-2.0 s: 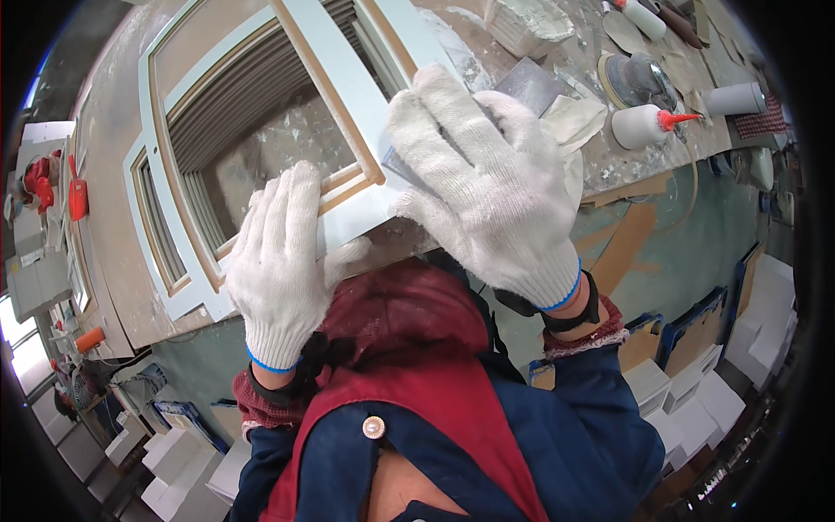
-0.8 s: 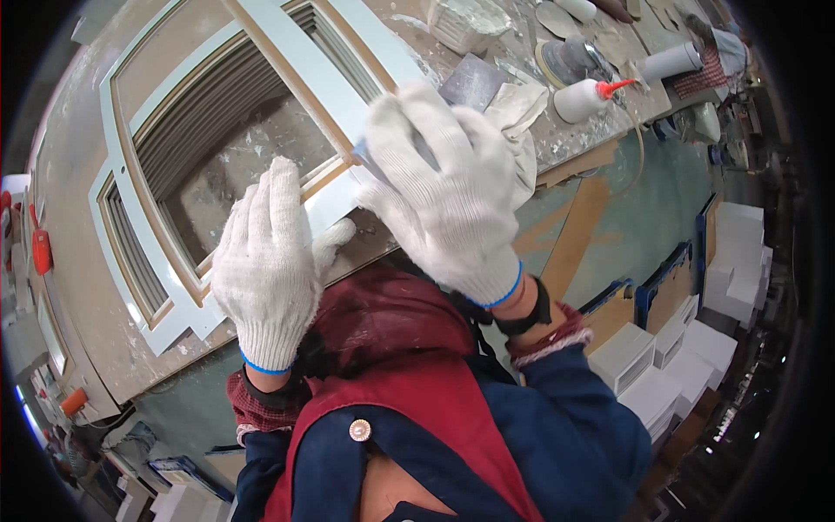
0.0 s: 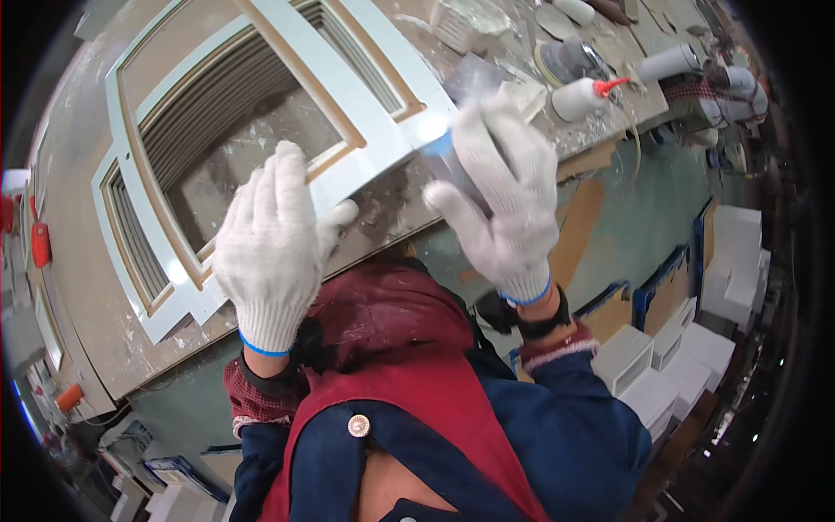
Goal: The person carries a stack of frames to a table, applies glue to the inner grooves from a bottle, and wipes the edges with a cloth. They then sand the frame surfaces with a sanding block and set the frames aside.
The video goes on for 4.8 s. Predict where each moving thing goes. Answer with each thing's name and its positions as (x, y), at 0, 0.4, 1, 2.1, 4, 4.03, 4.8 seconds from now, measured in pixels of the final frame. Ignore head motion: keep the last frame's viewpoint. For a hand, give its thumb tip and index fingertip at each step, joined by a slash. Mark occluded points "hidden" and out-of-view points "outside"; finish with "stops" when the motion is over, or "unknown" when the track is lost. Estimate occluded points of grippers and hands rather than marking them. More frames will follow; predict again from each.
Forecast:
blue-grey sanding block: (451, 164) (448, 204) (464, 201) (438, 213) (420, 226) (421, 224) (517, 132)
white arched door frame: (224, 120) (234, 108) (221, 124) (206, 166) (200, 193) (202, 192) (243, 229)
left hand: (350, 205)/(291, 147) (351, 203)/(290, 144) (328, 249)/(277, 190) (305, 279)/(254, 220) (223, 346)/(225, 317) (226, 343)/(227, 318) (424, 296)/(407, 234)
right hand: (429, 186)/(445, 120) (442, 224)/(453, 174) (453, 217)/(469, 166) (429, 238)/(430, 184) (420, 242)/(421, 182) (422, 243)/(422, 184) (520, 141)/(527, 91)

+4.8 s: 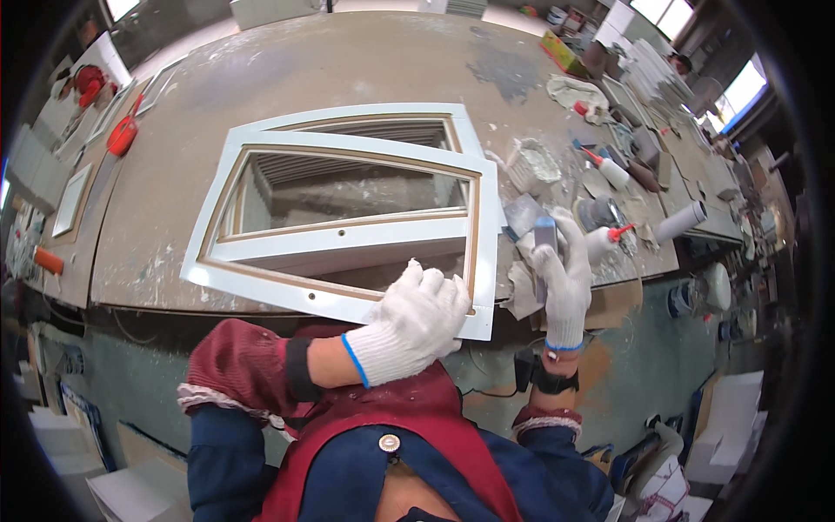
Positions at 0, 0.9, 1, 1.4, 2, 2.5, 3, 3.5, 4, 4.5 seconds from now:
white arched door frame: (350, 228) (362, 249) (361, 251) (365, 253) (362, 251) (364, 246) (363, 245) (360, 246) (378, 241) (373, 239)
left hand: (447, 339)/(456, 284) (445, 190)/(434, 167) (444, 190)/(434, 167) (446, 186)/(435, 163) stops
right hand: (545, 248)/(559, 220) (515, 156)/(520, 151) (509, 157)/(515, 151) (518, 155)/(515, 145) (490, 167)/(496, 155) (498, 160)/(499, 156) (500, 155)/(501, 152) (481, 166)/(481, 152) (499, 154)/(503, 152) (503, 142)/(513, 145)

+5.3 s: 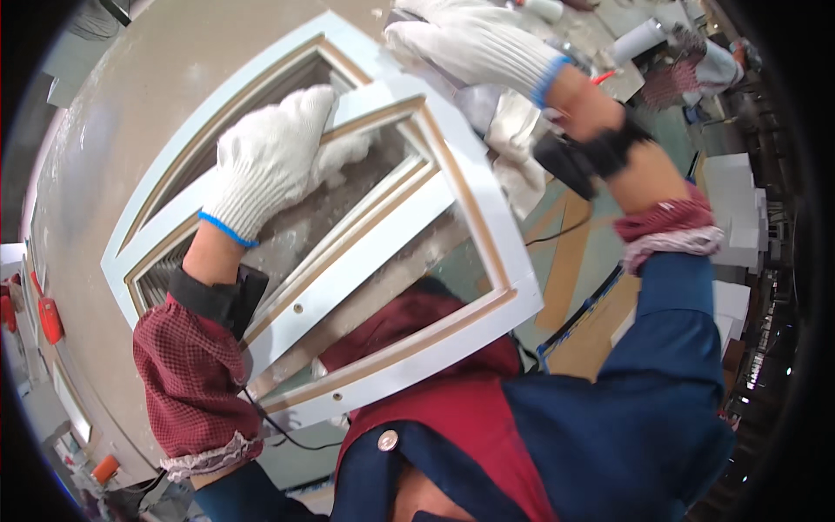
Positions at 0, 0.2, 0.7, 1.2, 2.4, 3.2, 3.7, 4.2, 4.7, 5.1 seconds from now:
white arched door frame: (317, 258) (323, 253) (321, 249) (321, 241) (321, 274) (240, 349) (228, 415) (221, 507) (193, 511) (194, 414)
left hand: (364, 144)/(321, 107) (355, 150)/(310, 117) (361, 149)/(319, 110) (356, 158)/(320, 111) (275, 340)/(236, 289) (301, 419)/(294, 383) (293, 468)/(278, 440) outside (219, 496)/(216, 505) (228, 395)/(217, 410)
right hand: (404, 42)/(417, 41) (390, 38)/(399, 40) (431, 24)/(423, 15) (418, 38)/(419, 33) (518, 149)/(506, 154) (439, 380)/(392, 351) (396, 418)/(353, 396) (400, 348)/(372, 339) (389, 337)/(368, 328) (406, 318)/(389, 312)

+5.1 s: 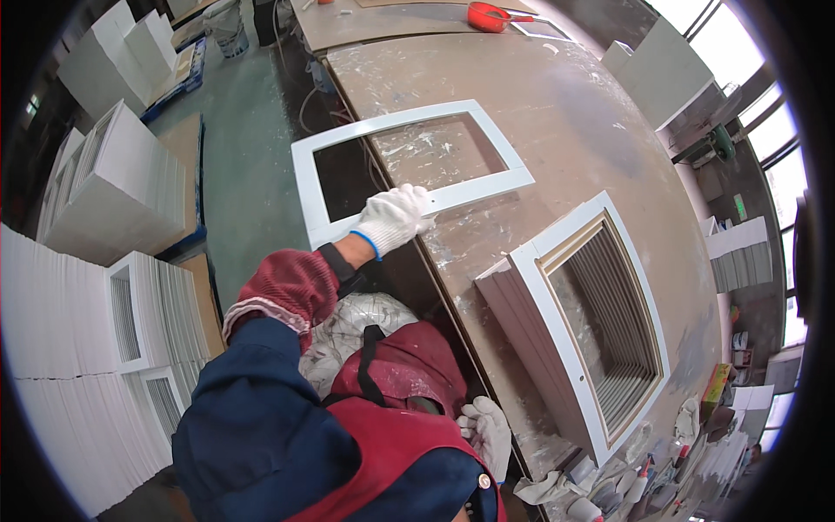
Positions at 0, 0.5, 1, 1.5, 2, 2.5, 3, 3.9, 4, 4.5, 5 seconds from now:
white arched door frame: (412, 166) (425, 157) (427, 160) (435, 152) (446, 144) stops
white arched door frame: (600, 324) (600, 324) (600, 324) (600, 324) (600, 324) (593, 323) (570, 344) (560, 351) (564, 352) (565, 347) (569, 339)
left hand: (430, 223)/(415, 199) (327, 177)/(313, 165) (342, 209)/(350, 219) (353, 203)/(360, 213) (339, 187)/(336, 186) (508, 248)/(505, 227) (459, 239)/(459, 229) (433, 228)/(445, 239) (434, 232)/(447, 240) (451, 266)/(467, 270) (472, 317)/(474, 323)
right hand: (483, 419)/(480, 403) (493, 428)/(487, 420) (497, 416)/(492, 407) (492, 417)/(487, 406) (525, 441)/(517, 428) (590, 460)/(605, 463) (564, 485)/(580, 476) (557, 484)/(571, 473) (559, 493)/(572, 483) (560, 505)/(587, 498) (533, 450)/(573, 423)

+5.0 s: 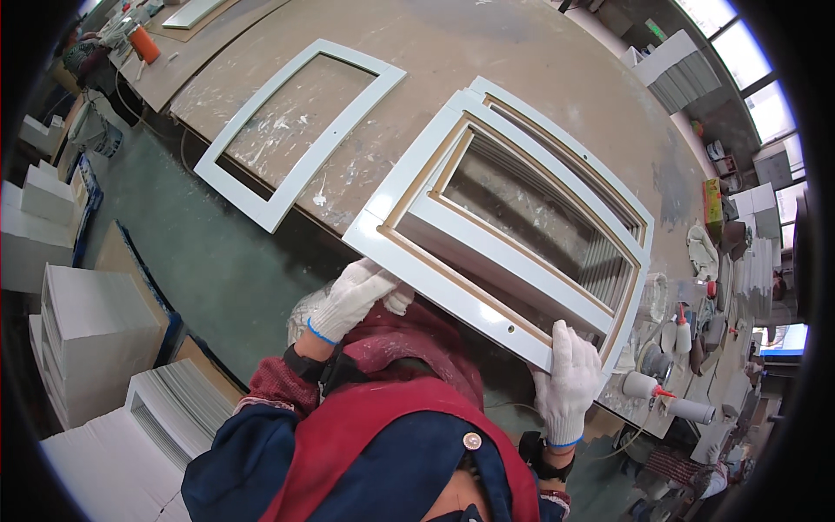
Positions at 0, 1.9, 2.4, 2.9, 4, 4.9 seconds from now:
white arched door frame: (519, 235) (511, 252) (531, 246) (522, 212) (292, 123) (303, 116)
left hand: (396, 270)/(407, 272) (439, 338)/(454, 323) (432, 323)/(443, 310) (396, 309)/(414, 302) (230, 190)/(243, 198) (287, 193)/(254, 165)
right hand: (541, 365)/(565, 323) (579, 360)/(542, 323) (558, 366)/(538, 341) (552, 356)/(530, 337) (537, 339)/(514, 324) (582, 364)/(564, 337)

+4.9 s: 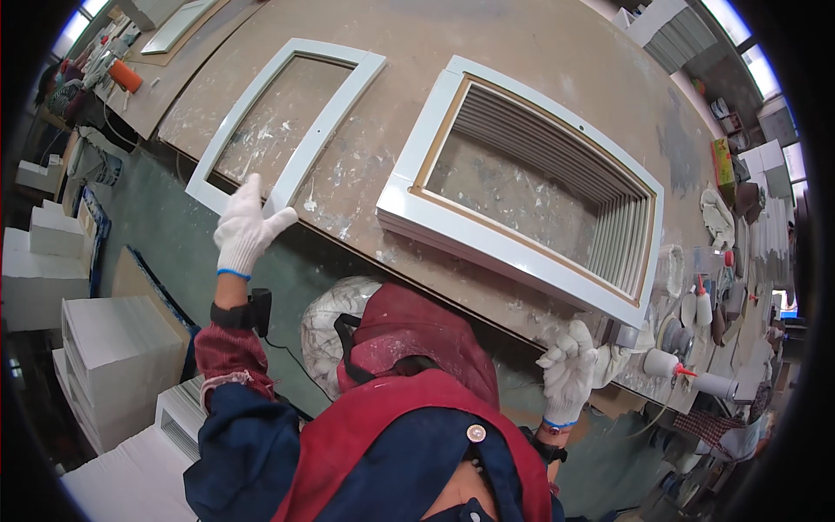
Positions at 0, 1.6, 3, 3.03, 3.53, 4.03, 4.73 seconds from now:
white arched door frame: (541, 189) (519, 239) (539, 221) (549, 218) (711, 283) (525, 237) (518, 241)
left hand: (278, 204)/(243, 180) (367, 281)/(361, 230) (333, 281)/(379, 254) (329, 283)/(382, 255) (417, 338)/(444, 308) (459, 337)/(474, 310) (469, 339)/(487, 316)
right hand: (595, 350)/(576, 322) (605, 384)/(619, 365) (606, 352)/(613, 335) (616, 349)/(623, 332) (678, 389)/(675, 369) (567, 341)/(541, 325) (563, 367)/(536, 335)

